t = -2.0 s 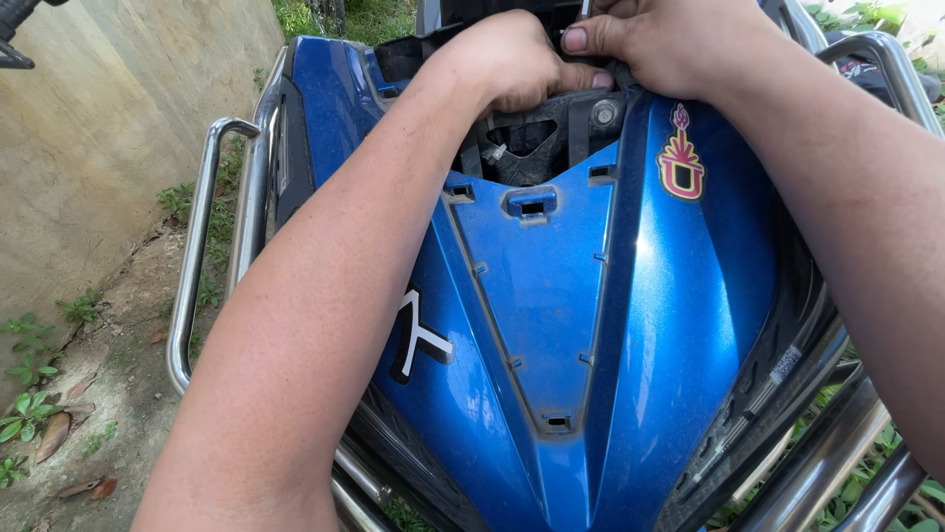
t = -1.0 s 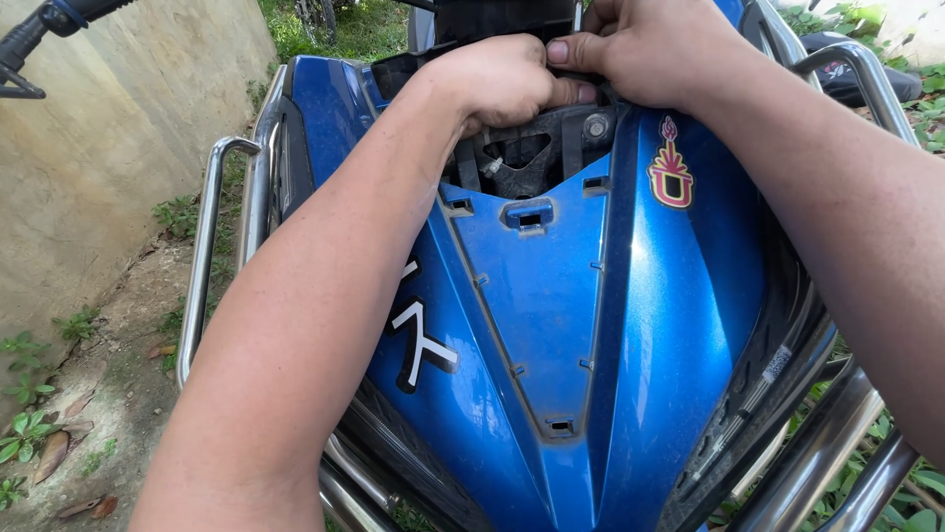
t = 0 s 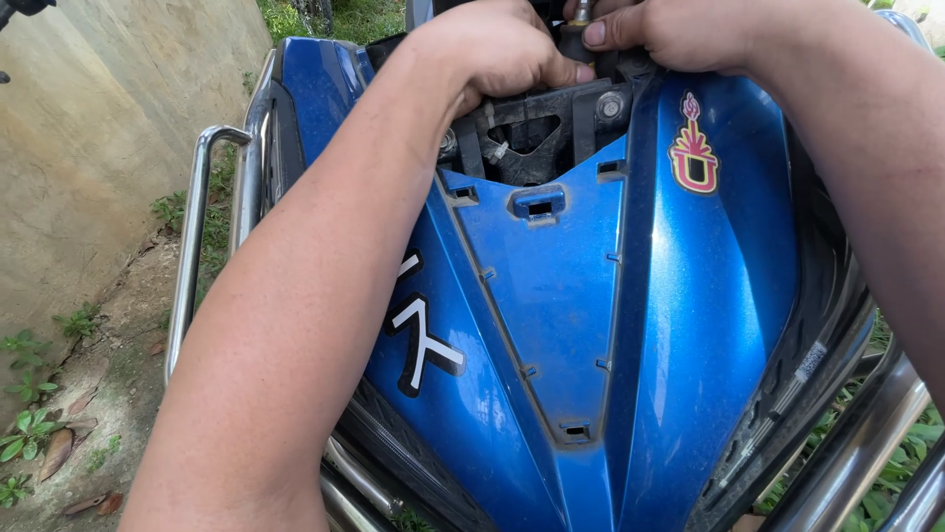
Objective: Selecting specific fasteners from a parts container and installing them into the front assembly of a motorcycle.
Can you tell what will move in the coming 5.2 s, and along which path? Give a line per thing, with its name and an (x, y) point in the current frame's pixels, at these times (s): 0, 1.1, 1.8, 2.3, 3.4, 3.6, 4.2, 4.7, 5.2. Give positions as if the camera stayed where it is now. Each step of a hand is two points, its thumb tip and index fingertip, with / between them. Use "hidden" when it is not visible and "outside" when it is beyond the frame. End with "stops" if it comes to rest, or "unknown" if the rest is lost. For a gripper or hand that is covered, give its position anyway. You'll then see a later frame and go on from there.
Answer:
stubby black and yellow screwdriver: (577, 35) (571, 20) (569, 40) (568, 56) hidden hidden outside outside outside
left hand: (592, 78)/(574, 86) (596, 58)/(551, 80) (593, 56)/(603, 51) (548, 106)/(553, 95) outside outside outside outside outside
right hand: (592, 32)/(589, 43) (577, 28)/(589, 30) (589, 36)/(582, 34) (566, 73)/(571, 51) unknown

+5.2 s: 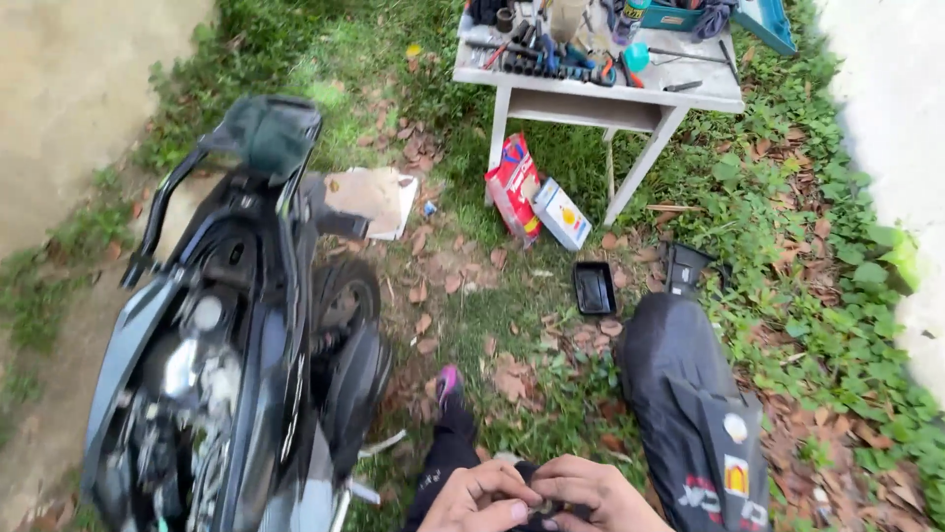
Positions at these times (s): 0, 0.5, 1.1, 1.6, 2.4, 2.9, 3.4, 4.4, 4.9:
stubby black and yellow screwdriver: (543, 507) (538, 209) (588, 58) (581, 39) (609, 57) (603, 54) (598, 55) (624, 40) (612, 20)
left hand: (526, 498)/(537, 497) (526, 188)/(533, 196) (574, 46)/(572, 42) (567, 1)/(569, 6) outside/(575, 0) outside outside (546, 16)/(546, 20) (522, 19)/(522, 18)
right hand: (542, 513)/(527, 495) (535, 215)/(529, 206) (586, 64)/(577, 59) (579, 36)/(575, 34) (602, 53)/(600, 56) (599, 52)/(603, 51) (602, 59)/(609, 55) (630, 59)/(632, 66) (615, 55)/(623, 56)

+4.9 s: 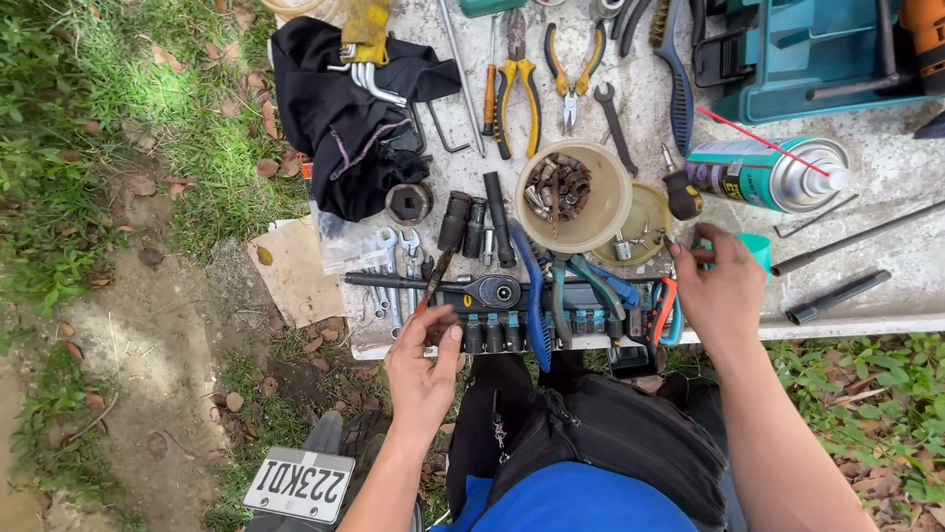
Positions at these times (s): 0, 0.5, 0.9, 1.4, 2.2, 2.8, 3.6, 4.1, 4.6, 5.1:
round plastic tub of bolts: (573, 195) (573, 195) (574, 194) (578, 213) (572, 198) (563, 193) stops
small silver socket: hidden hidden hidden hidden hidden hidden hidden hidden (572, 232) (653, 419)
left hand: (452, 328)/(450, 310) (450, 326)/(448, 307) (474, 326)/(474, 310) (495, 329)/(499, 313) (489, 332)/(492, 316) (470, 321)/(472, 302) (469, 342)/(473, 319) (487, 345)/(491, 324) (533, 340)/(513, 286) (651, 460)/(650, 448)
right hand: (679, 247)/(697, 231) (647, 277)/(651, 250) (611, 226)/(619, 201) (610, 250)/(615, 216) (600, 230)/(621, 221) (559, 172)/(550, 177) (559, 168)/(551, 170) (559, 166)/(548, 178) (578, 244)/(566, 236) (666, 408)/(630, 379)

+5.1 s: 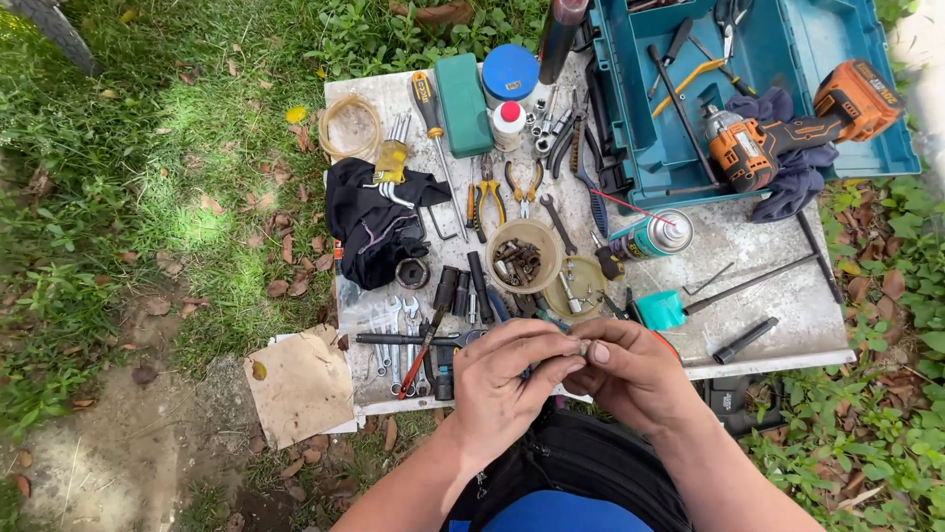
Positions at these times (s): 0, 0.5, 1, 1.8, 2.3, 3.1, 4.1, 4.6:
small silver socket: (583, 347) (606, 378) (572, 373) (538, 397) (564, 380) hidden (596, 377) hidden
left hand: (580, 357)/(575, 341) (600, 389)/(577, 350) (564, 376)/(561, 359) (507, 386)/(525, 389) (461, 392)/(475, 401) (449, 343)/(432, 336) (510, 250)/(485, 233) (558, 246)/(524, 235)
right hand: (596, 351)/(573, 342) (610, 395)/(605, 369) (569, 389)/(571, 371) (548, 403)/(540, 397) (561, 377)/(557, 369) (534, 394)/(531, 389) (597, 376)/(596, 377) (765, 148)/(753, 139)

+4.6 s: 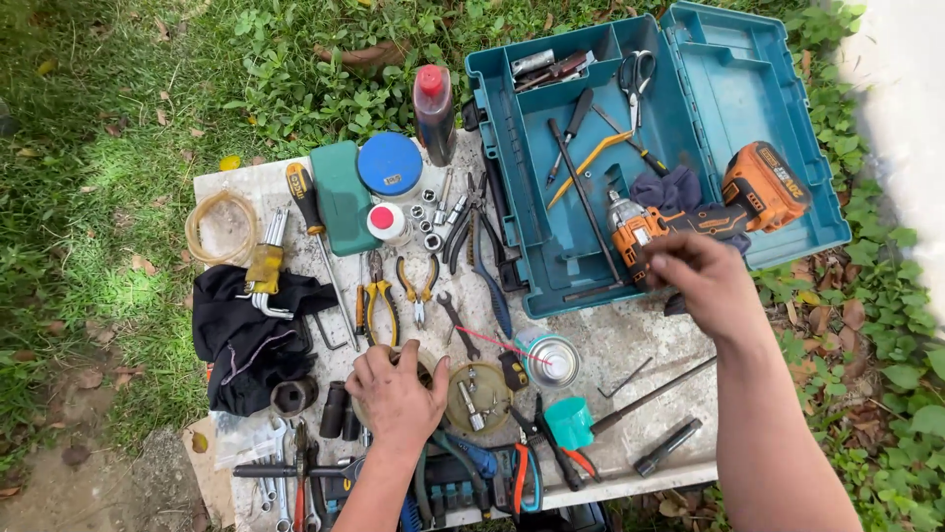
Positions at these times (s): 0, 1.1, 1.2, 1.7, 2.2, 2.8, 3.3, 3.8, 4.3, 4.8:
thin metal wrench handle: (611, 124) (611, 124) (611, 124) (611, 124) (611, 124) (659, 134) outside outside outside outside
left hand: (447, 363)/(413, 347) (442, 373)/(417, 356) (442, 373)/(418, 355) (437, 364)/(415, 345) (438, 362)/(414, 346) (442, 360)/(418, 342) outside outside outside outside
right hand: (654, 264)/(643, 251) (590, 14)/(573, 3) (586, 31)/(572, 25) (718, 141)/(697, 133) (640, 112)/(643, 126) (690, 149)/(677, 151) outside outside outside outside

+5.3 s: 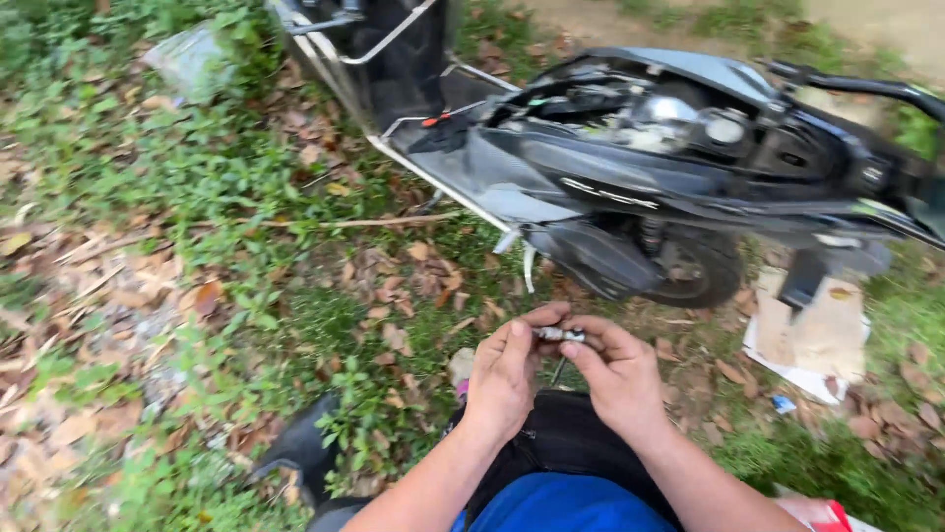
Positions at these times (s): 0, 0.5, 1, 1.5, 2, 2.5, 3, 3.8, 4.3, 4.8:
thin metal wrench handle: (558, 369) (378, 239) (158, 80) outside outside outside outside outside stops
small silver socket: (569, 335) (384, 200) (148, 53) hidden hidden hidden hidden outside outside outside
left hand: (524, 323)/(557, 320) (351, 199)/(360, 190) (130, 49)/(140, 44) outside outside outside outside outside outside outside
right hand: (568, 350)/(569, 327) (389, 213)/(384, 203) (154, 54)/(147, 65) outside outside outside outside outside outside outside

